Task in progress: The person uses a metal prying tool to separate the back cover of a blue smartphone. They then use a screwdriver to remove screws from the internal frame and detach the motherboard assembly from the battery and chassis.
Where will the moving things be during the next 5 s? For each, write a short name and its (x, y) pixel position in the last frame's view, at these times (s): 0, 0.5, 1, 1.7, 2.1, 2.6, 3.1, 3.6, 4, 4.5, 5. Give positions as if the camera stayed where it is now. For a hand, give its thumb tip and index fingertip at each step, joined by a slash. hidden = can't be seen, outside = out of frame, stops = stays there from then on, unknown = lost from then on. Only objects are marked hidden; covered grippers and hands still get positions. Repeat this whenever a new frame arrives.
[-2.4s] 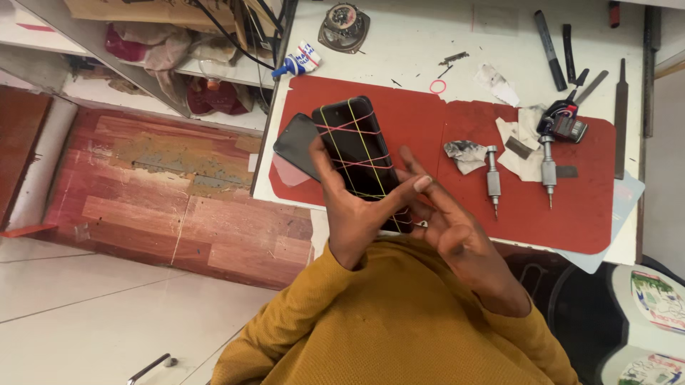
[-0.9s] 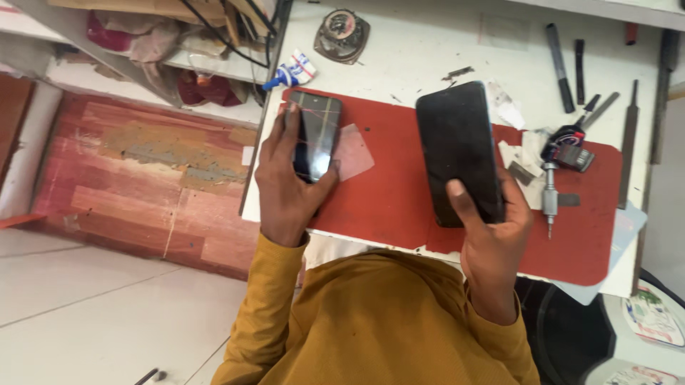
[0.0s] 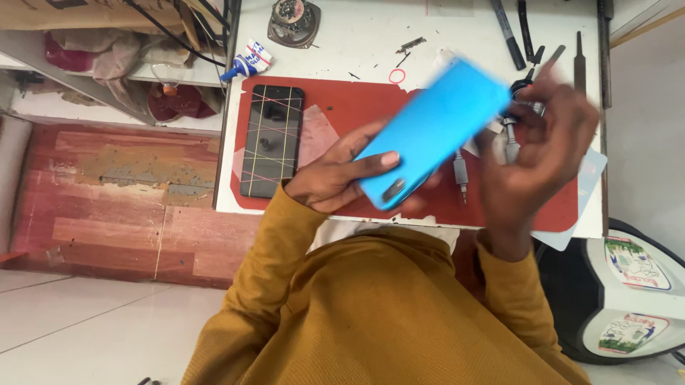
blue smartphone: (433, 134) (346, 123) (334, 125) (338, 116) (335, 118) (322, 125) stops
small flat metal prying blade: (474, 129) (473, 128) (475, 123) (408, 144) (406, 161) (368, 174) (376, 178) (379, 174) (377, 168) hidden hidden
silver precision screwdriver: (460, 171) (460, 171) (460, 171) (460, 171) (460, 171) (460, 171) (460, 171) (460, 171) (460, 171) (460, 171) (484, 150)
left hand: (391, 161)/(416, 126) (349, 109)/(359, 126) (340, 114)/(352, 126) (317, 106)/(375, 104) (340, 113)/(351, 120) (333, 119)/(352, 123) (344, 123)/(354, 119) (351, 124)/(352, 118) (353, 122)/(349, 115) (351, 119)/(345, 112) (352, 121)/(351, 115)
right hand: (474, 118)/(509, 91) (471, 131)/(478, 126) (471, 126)/(471, 116) (417, 155)/(414, 145) (411, 166)/(409, 150) (373, 179)/(371, 162) (380, 180)/(380, 169) (379, 175)/(383, 168) (373, 169)/(379, 168) (394, 156)/(397, 146) (391, 151)/(396, 135)

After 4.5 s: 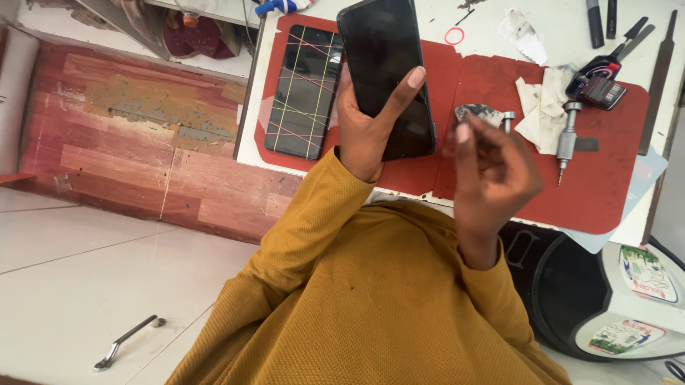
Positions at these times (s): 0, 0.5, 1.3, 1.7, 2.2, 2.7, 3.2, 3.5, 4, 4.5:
blue smartphone: (386, 77) (389, 77) (414, 79) (417, 78) (423, 81) (422, 82) (418, 80) (417, 80) (412, 80) (385, 76)
SIM card tray: hidden hidden hidden hidden (447, 141) (451, 142) (453, 138) (454, 137) (464, 135) (453, 124)
silver precision screwdriver: (508, 122) (554, 139) (555, 161) stops
left hand: (419, 80)/(410, 71) (418, 82)/(414, 76) (442, 87)/(428, 86) (443, 87)/(430, 88) (444, 90)/(433, 89) (444, 89)/(433, 90) (440, 86)/(429, 85) (441, 84)/(430, 83) (433, 84)/(427, 78) (401, 71)/(388, 51)
right hand: (457, 131)/(462, 120) (455, 124)/(465, 107) (449, 139)/(448, 122) (446, 150)/(450, 124) (446, 150)/(455, 134) (454, 137)/(450, 130) (464, 130)/(453, 129) (465, 133)/(454, 129) (461, 133)/(458, 122) (419, 115)/(429, 89)

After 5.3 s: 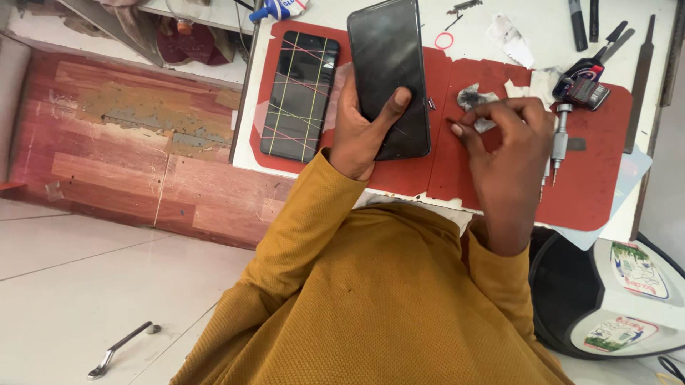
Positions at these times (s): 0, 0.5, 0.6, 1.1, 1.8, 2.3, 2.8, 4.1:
blue smartphone: (389, 79) (377, 87) (375, 86) (378, 85) (375, 82) (378, 86) (386, 85) (377, 84)
small flat metal prying blade: (452, 122) (422, 149) (418, 147) (420, 146) (427, 138) (424, 141) (427, 135) (425, 129)
left hand: (406, 93)/(394, 63) (396, 89)/(392, 75) (392, 86)/(392, 74) (399, 88)/(394, 70) (411, 85)/(393, 74) (418, 90)/(407, 89) (425, 92)/(416, 98) (418, 90)/(408, 92)
right hand: (458, 126)/(474, 117) (432, 156)/(434, 135) (426, 157)/(430, 137) (427, 151)/(434, 141) (427, 145)/(436, 144) (425, 144)/(431, 147) (423, 144)/(430, 146) (423, 131)/(430, 132)

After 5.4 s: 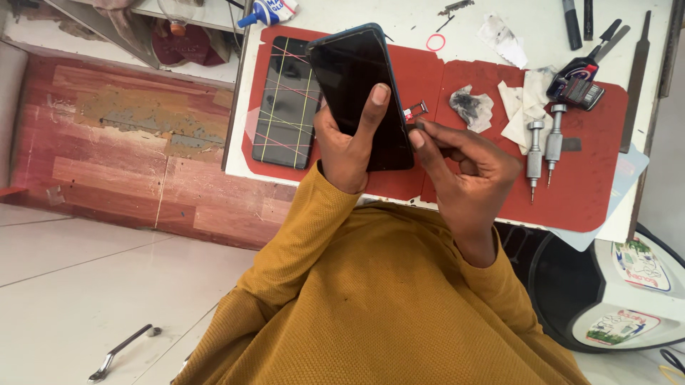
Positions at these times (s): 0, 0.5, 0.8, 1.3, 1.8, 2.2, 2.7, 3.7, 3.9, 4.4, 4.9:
blue smartphone: (362, 96) (371, 103) (374, 101) (366, 99) (373, 99) (378, 101) (378, 103) (363, 129) (367, 127) (385, 127) (389, 121)
small flat metal prying blade: (413, 128) (415, 125) (420, 121) (434, 119) (421, 112) (422, 115) (423, 111) (473, 147) (449, 151) (425, 143) (436, 133)
left hand: (381, 93)/(380, 92) (405, 107)/(398, 104) (401, 103)/(402, 111) (386, 96)/(389, 94) (396, 97)/(399, 105) (409, 109)/(405, 104) (407, 110)/(407, 105) (312, 107)/(364, 116) (318, 111)/(368, 114) (394, 112)/(395, 120) (420, 117)/(398, 104)
right hand: (419, 136)/(427, 119) (414, 132)/(421, 132) (426, 123)/(430, 113) (439, 126)/(451, 107) (425, 120)/(436, 104) (418, 121)/(426, 117) (425, 119)/(435, 112) (474, 151)/(494, 143) (457, 152)/(474, 143) (429, 147)/(450, 138) (436, 134)/(445, 139)

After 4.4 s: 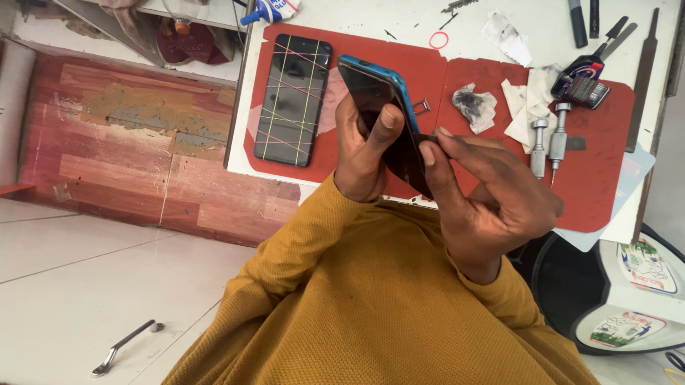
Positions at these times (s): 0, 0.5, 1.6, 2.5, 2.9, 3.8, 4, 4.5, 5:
blue smartphone: (385, 124) (389, 118) (414, 155) (410, 140) (412, 132) (432, 116) (423, 100) (410, 133) (407, 125)
small flat metal prying blade: (426, 140) (437, 130) hidden (464, 113) (461, 112) (479, 120) (477, 118) (470, 110) (470, 120)
left hand: (395, 109)/(396, 117) (420, 114)/(399, 101) (438, 159)/(390, 147) (427, 106)/(437, 107) (436, 105)/(433, 101) (459, 120)/(443, 101) (453, 103)/(434, 91) (430, 104)/(432, 117) (441, 124)/(429, 107)
right hand: (430, 144)/(451, 136) (437, 131)/(445, 136) (485, 147)/(495, 138) (480, 120)/(487, 119) (471, 109)/(482, 109) (480, 125)/(495, 127) (495, 135)/(501, 146) (490, 99)/(494, 87) (486, 113)/(498, 110)

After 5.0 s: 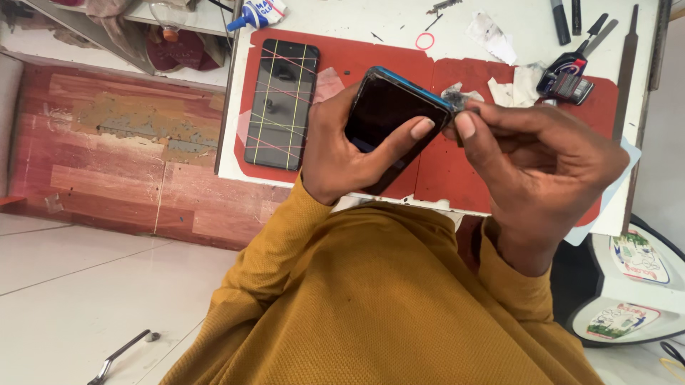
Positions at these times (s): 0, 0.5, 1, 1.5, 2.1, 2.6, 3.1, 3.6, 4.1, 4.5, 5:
blue smartphone: (394, 126) (408, 132) (432, 148) (438, 150) (424, 147) (430, 140) (436, 151) (428, 151) (433, 143) (440, 160) (432, 150)
small flat metal prying blade: (454, 120) (464, 126) (478, 140) (492, 153) (470, 142) (475, 144) (480, 146) (471, 147) (474, 147) (476, 147) hidden
left hand: (426, 125)/(415, 108) (432, 143)/(404, 123) (451, 163)/(418, 118) (458, 174)/(424, 140) (448, 170)/(412, 135) (456, 164)/(426, 126) (455, 180)/(420, 144) (449, 177)/(417, 138) (457, 164)/(424, 128) (459, 182)/(424, 136) (448, 185)/(430, 104)
right hand: (469, 112)/(481, 109) (475, 132)/(489, 125) (492, 151)/(495, 133) (504, 148)/(511, 132) (476, 140)/(490, 123) (478, 140)/(486, 133) (491, 148)/(498, 134) (474, 145)/(491, 129) (470, 155)/(471, 138) (484, 139)/(497, 129) (443, 175)/(501, 141)

